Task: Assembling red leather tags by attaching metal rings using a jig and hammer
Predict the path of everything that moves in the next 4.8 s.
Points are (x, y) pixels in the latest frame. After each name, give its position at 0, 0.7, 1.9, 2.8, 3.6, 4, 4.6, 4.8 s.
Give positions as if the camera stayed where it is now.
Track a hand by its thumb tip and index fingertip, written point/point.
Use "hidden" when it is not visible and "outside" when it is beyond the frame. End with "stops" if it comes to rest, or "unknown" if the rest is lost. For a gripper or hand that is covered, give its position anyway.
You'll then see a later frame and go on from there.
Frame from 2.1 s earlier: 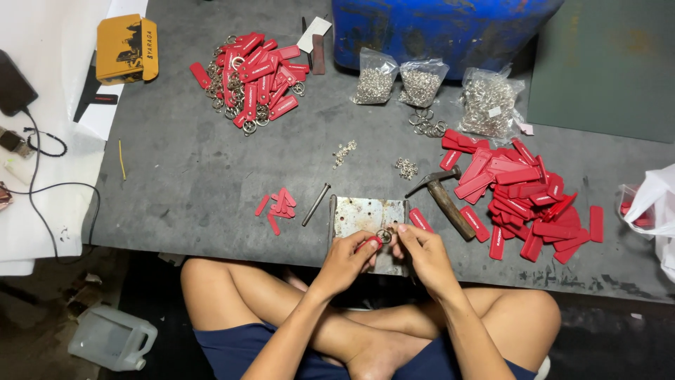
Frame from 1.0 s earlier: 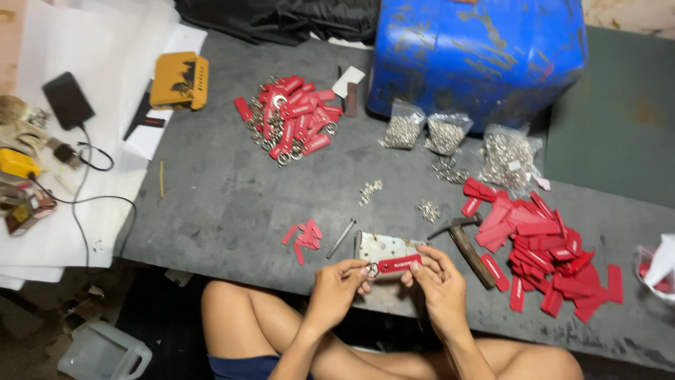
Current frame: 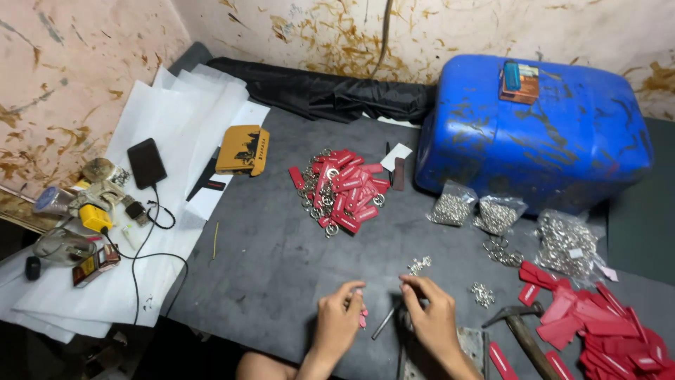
small narrow red leather strip: hidden hidden hidden hidden (366, 316) (368, 327) (418, 368) outside
left hand: (360, 296)/(365, 288) (454, 374)/(459, 362) (405, 341)/(413, 328) (362, 310)/(356, 302) (362, 324)/(362, 317) (364, 338)/(365, 329) (412, 367)/(412, 364) outside/(424, 379)
right hand: (405, 290)/(402, 280) outside (465, 371)/(469, 350) (474, 376)/(460, 364) (448, 376)/(447, 364) (393, 343)/(391, 337) (417, 375)/(423, 357) outside

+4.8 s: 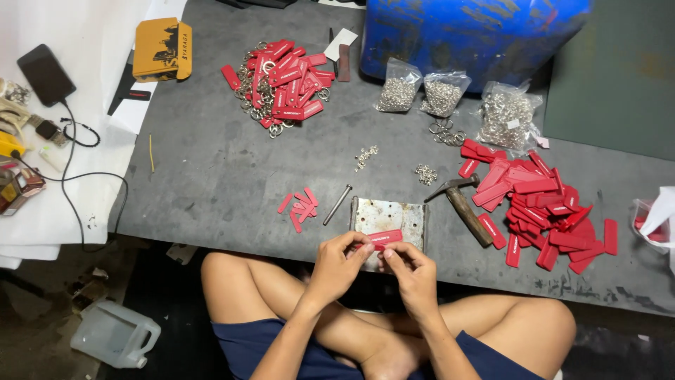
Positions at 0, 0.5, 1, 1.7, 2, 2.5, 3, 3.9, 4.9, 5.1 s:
red leather tag with white lettering: (385, 237) (385, 237) (385, 237) (385, 237) (385, 237) (385, 237) (385, 237) (390, 234) (386, 255) (385, 255)
small narrow red leather strip: (379, 248) (395, 265) (392, 265) (392, 268) (399, 264) (394, 269) (394, 269) (417, 256) (410, 250) (409, 250)
left hand: (368, 250)/(369, 246) (387, 265)/(392, 262) (388, 266)/(390, 261) (390, 269)/(392, 264) (386, 268)/(386, 266) (387, 272)/(390, 267) (386, 271)/(391, 268) (384, 241)/(387, 230) (390, 257)/(396, 251) (389, 257)/(395, 254)
right hand: (388, 255)/(383, 250) (399, 265)/(395, 269) (399, 270)/(396, 262) (407, 276)/(400, 264) (412, 269)/(408, 262) (401, 275)/(398, 268) (407, 279)/(397, 268) (419, 263)/(416, 254) (402, 255)/(401, 249) (401, 254)/(400, 248)

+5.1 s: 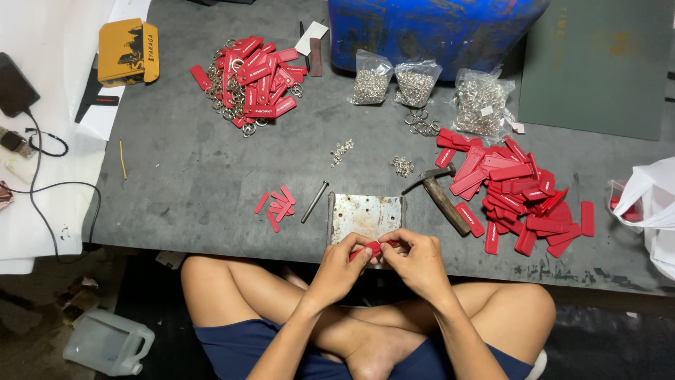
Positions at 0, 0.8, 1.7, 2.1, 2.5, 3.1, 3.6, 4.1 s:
red leather tag with white lettering: (365, 251) (363, 251) (353, 226) (360, 215) (359, 214) (357, 222) (363, 241) (370, 241)
small narrow red leather strip: (390, 245) (382, 243) (373, 215) (376, 207) (377, 206) (375, 209) (383, 229) (384, 233)
left hand: (370, 253)/(377, 249) (367, 253)/(373, 249) (358, 228)/(363, 222) (360, 219)/(360, 209) (360, 220)/(362, 209) (361, 223)/(365, 219) (366, 244)/(369, 242) (363, 249)/(372, 244)
right hand: (383, 249)/(381, 243) (388, 243)/(385, 233) (386, 235)/(384, 224) (407, 182)/(406, 177) (400, 172)/(400, 167) (377, 232)/(375, 228) (374, 246)/(374, 241) (376, 246)/(386, 225)

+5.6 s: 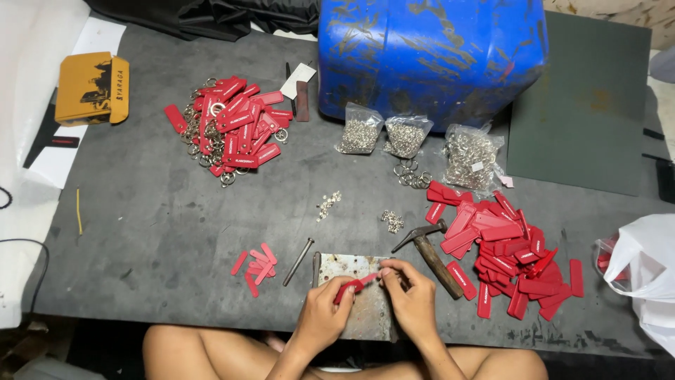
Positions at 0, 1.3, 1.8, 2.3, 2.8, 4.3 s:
red leather tag with white lettering: (347, 289) (347, 279) (361, 281) (365, 279) (362, 284) hidden
small narrow red leather strip: (369, 279) (367, 267) (377, 276) (381, 272) (383, 273) (383, 279)
large clear bag of metal chain pieces: (471, 159) (471, 159) (471, 159) (472, 158) (486, 174) (380, 311)
left hand: (350, 292)/(354, 285) (349, 282)/(354, 274) (359, 284)/(362, 280) (366, 290)/(370, 268) (361, 288)/(361, 262) (377, 301)/(378, 295)
right hand: (386, 274)/(382, 266) (388, 200)/(386, 183) (406, 200)/(406, 188) (482, 152)/(503, 152) (498, 178)/(517, 171) (387, 299)/(392, 295)

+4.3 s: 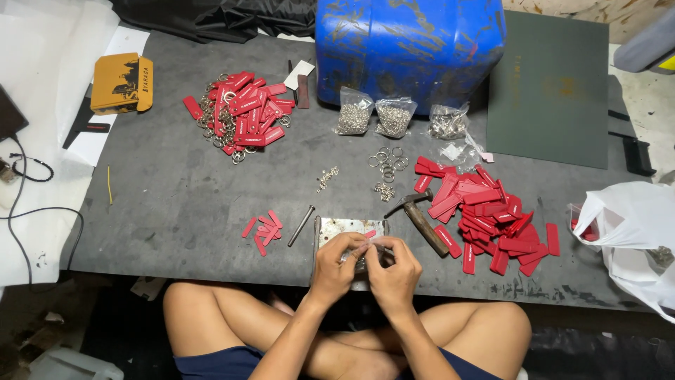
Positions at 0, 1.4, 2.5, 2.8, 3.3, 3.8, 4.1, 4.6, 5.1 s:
large clear bag of metal chain pieces: (366, 259) (357, 259) (362, 253) (358, 252) (355, 246) (360, 251) (360, 252) (354, 249) (355, 249)
left hand: (363, 251)/(363, 245) (357, 241)/(359, 258) (351, 239)/(351, 254) (350, 235)/(348, 252) (330, 206)/(336, 214) (347, 225)/(358, 235) (341, 232)/(342, 241) (365, 261)/(336, 214) (364, 269)/(342, 219)
right hand: (372, 249)/(376, 245) (371, 248)/(369, 248) (359, 240)/(363, 243) (362, 239)/(365, 240) (369, 237)/(374, 243) (387, 236)/(385, 239) (394, 236)/(389, 238) (378, 250)/(377, 246) (384, 250)/(385, 237)

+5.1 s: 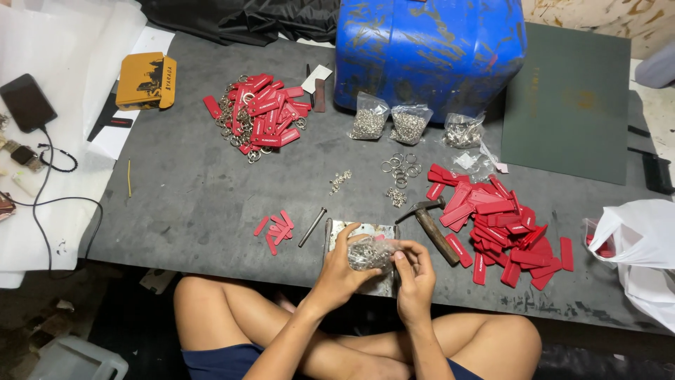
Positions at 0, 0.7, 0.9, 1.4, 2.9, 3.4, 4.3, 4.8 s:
large clear bag of metal chain pieces: (370, 254) (345, 191) (348, 182) (338, 175) (333, 189) (332, 191) (331, 187) (331, 185)
left hand: (378, 275)/(358, 224) (358, 196)/(347, 153) (355, 190)/(349, 154) (347, 156)/(346, 152) (345, 157)/(341, 159) (344, 158)/(340, 162) (340, 150)/(336, 161) (339, 146)/(333, 164)
right hand: (399, 257)/(400, 244) (349, 199)/(358, 175) (354, 197)/(360, 168) (358, 168)/(365, 162) (346, 179)/(343, 170) (348, 181)/(345, 174) (351, 183)/(345, 172) (356, 180)/(352, 169)

